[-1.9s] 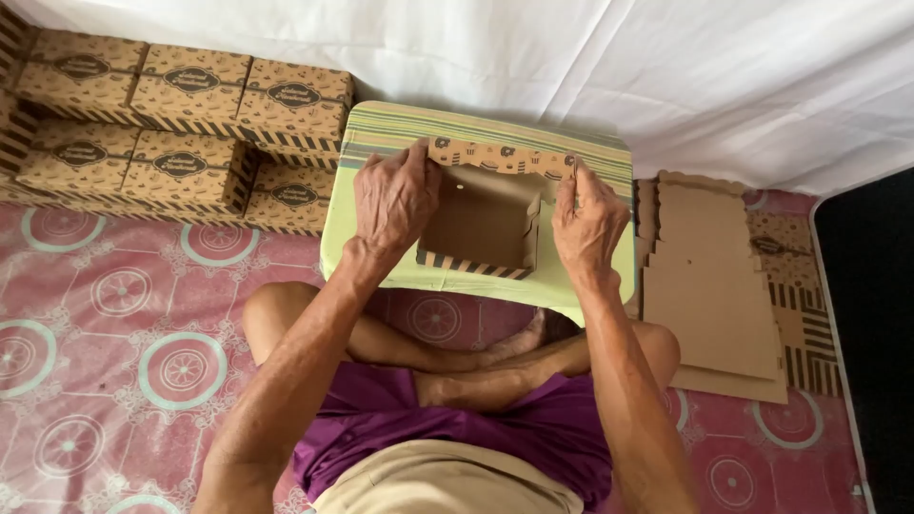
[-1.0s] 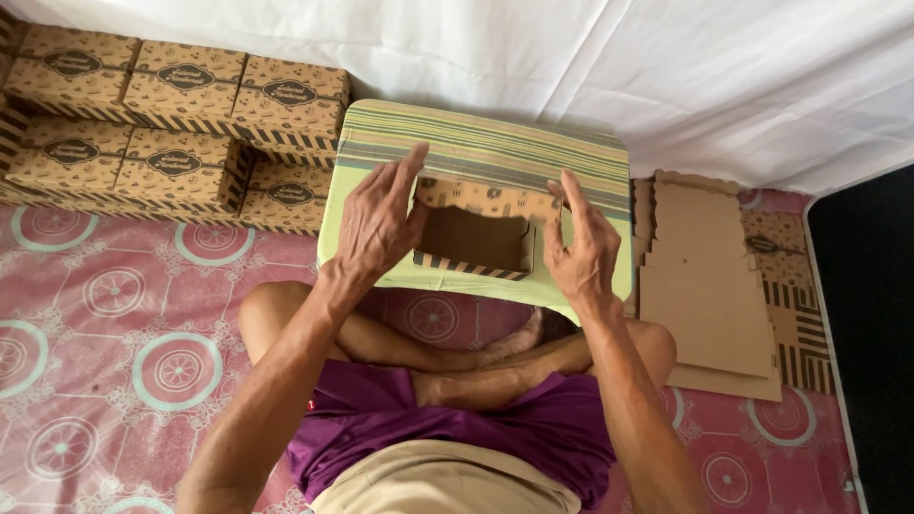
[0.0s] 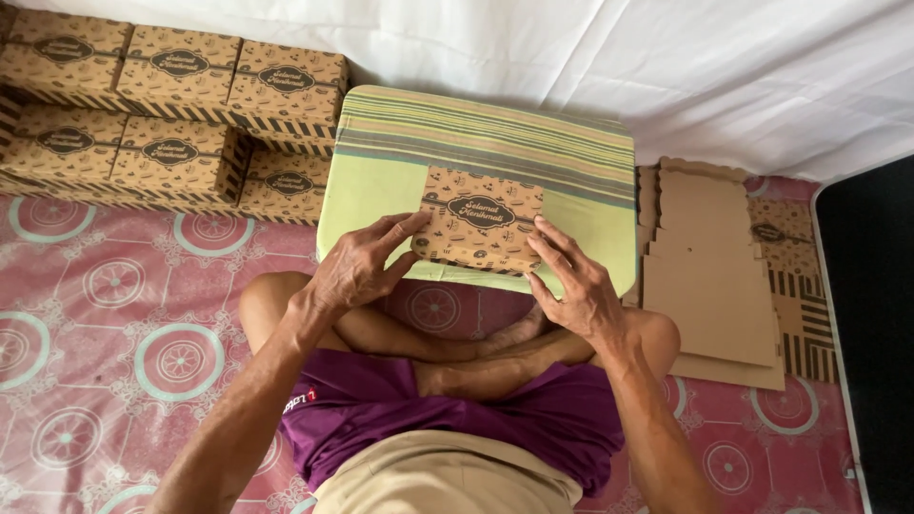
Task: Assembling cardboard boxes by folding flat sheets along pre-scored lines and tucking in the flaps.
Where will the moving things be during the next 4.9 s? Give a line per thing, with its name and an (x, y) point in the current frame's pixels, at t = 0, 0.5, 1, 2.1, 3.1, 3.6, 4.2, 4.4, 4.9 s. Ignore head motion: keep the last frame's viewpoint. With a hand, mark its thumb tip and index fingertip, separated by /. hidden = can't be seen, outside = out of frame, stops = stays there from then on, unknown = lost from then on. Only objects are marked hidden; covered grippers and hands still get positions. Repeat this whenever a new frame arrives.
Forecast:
left hand: (408, 253)/(429, 210) (418, 262)/(430, 222) (479, 264)/(496, 246) (432, 205)/(426, 174) (513, 203)/(528, 176) (433, 164)/(433, 165) (465, 255)/(457, 207) stops
right hand: (532, 274)/(525, 238) (526, 277)/(524, 247) (499, 264)/(491, 247) (515, 214)/(534, 174) (522, 217)/(528, 178) (523, 217)/(532, 175) (521, 218)/(531, 172) (522, 219)/(533, 175) (473, 247)/(476, 215)

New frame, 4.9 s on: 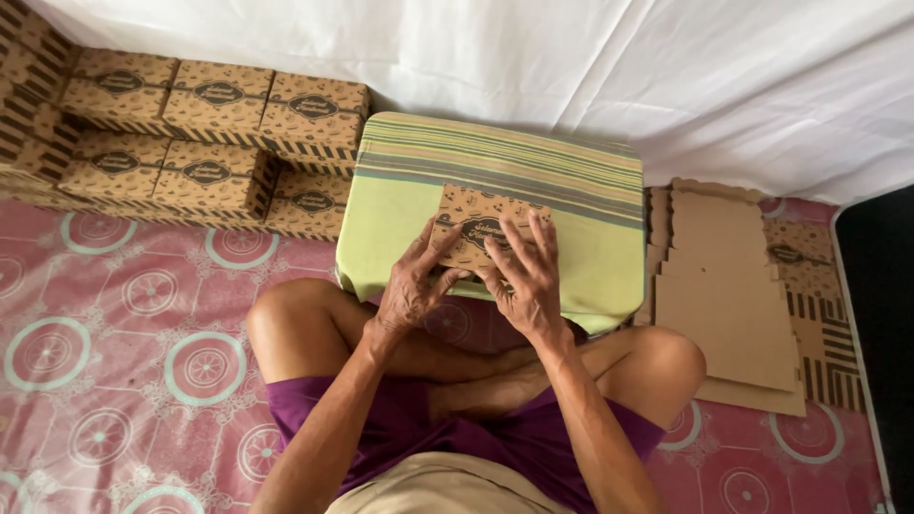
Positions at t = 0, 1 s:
left hand: (469, 272)/(461, 227) (430, 275)/(412, 233)
right hand: (480, 268)/(482, 237) (524, 292)/(525, 263)

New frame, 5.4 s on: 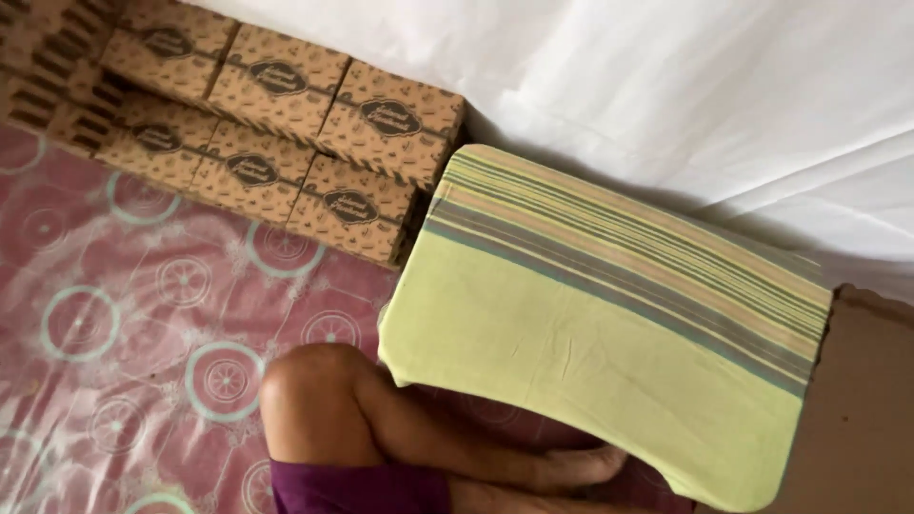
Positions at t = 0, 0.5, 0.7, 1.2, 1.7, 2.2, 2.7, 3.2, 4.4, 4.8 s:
flat die-cut cardboard box sheet: (861, 414) (861, 414) (861, 414) (861, 414) (861, 414) (912, 421) (907, 416) (893, 406) outside outside

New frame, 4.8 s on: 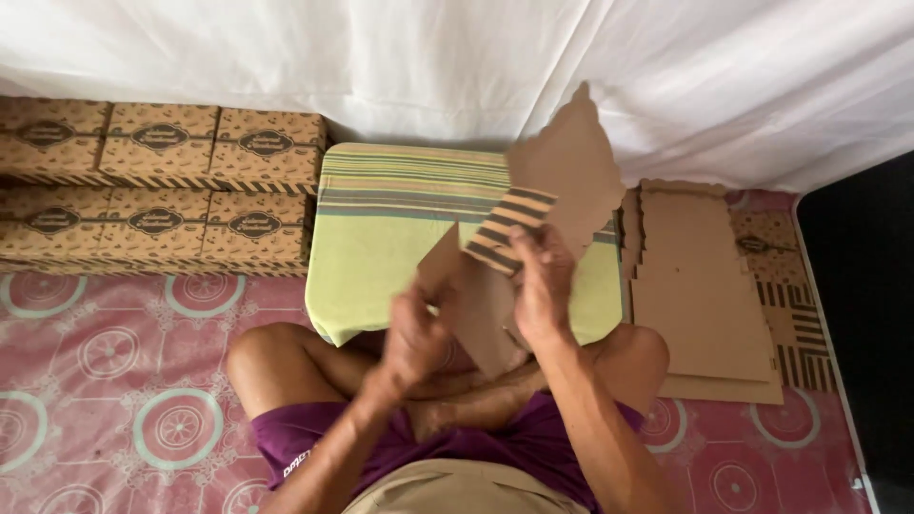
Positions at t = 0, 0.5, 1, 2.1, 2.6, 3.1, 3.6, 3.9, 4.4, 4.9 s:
flat die-cut cardboard box sheet: (514, 243) (467, 220) (464, 213) (468, 219) (468, 218) (470, 224) stops
left hand: (460, 297)/(461, 296) (361, 207)/(372, 186) (355, 189)/(369, 169) (378, 184)/(380, 196) (383, 138)/(391, 164) (466, 127)/(436, 175) (485, 170)/(446, 193) (476, 170)/(451, 186) (473, 181)/(446, 193) (468, 182)/(454, 193)
right hand: (517, 223)/(521, 233) (587, 147)/(597, 136) (585, 140)/(586, 151) (603, 179)/(597, 169) (606, 174)/(599, 174) (593, 168)/(605, 172) (599, 171)/(605, 169) (619, 195)/(612, 179) (643, 194)/(629, 185) (627, 205)/(615, 189)

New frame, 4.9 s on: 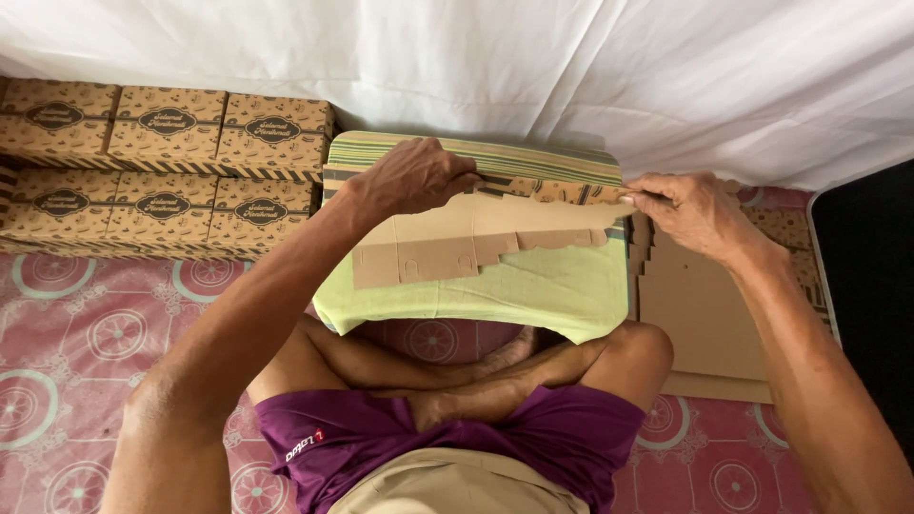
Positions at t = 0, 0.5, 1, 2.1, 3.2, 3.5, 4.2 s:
flat die-cut cardboard box sheet: (480, 221) (477, 218) (467, 261) (463, 258) stops
left hand: (477, 179)/(463, 189) (472, 195)/(450, 194) (459, 277)/(466, 260) (391, 285)/(409, 262) (470, 291)/(498, 267) (462, 295)/(492, 271) (474, 311)/(487, 273)
right hand: (634, 205)/(622, 189) (631, 226)/(619, 213) (586, 297)/(578, 288) (554, 301)/(525, 285) (549, 300)/(522, 288) (557, 303)/(534, 289) (593, 305)/(568, 286)

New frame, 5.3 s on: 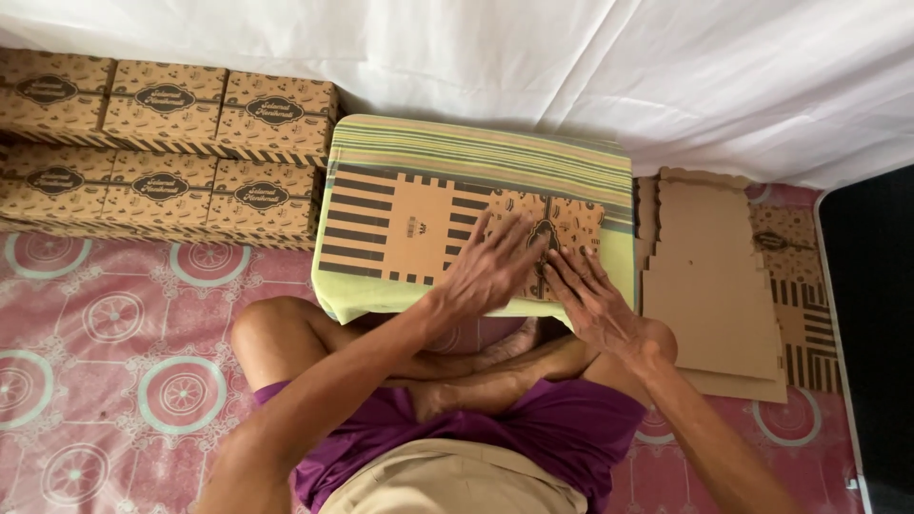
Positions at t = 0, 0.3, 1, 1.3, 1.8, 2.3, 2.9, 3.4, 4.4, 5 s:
left hand: (530, 264)/(551, 235) (566, 198)/(563, 188) (542, 190)/(539, 186) (477, 174)/(472, 174) (383, 195)/(388, 173) (475, 298)/(481, 257) (486, 288)/(492, 256) (497, 240)/(490, 204) (508, 241)/(504, 197) (480, 231)/(481, 191)
right hand: (563, 290)/(544, 262) (561, 293)/(544, 266) (561, 291)/(551, 261) (563, 294)/(549, 263) (562, 294)/(544, 265) (524, 327)/(512, 275) (499, 250)/(507, 205) (513, 245)/(512, 206) (535, 248)/(551, 205) (546, 246)/(547, 207)

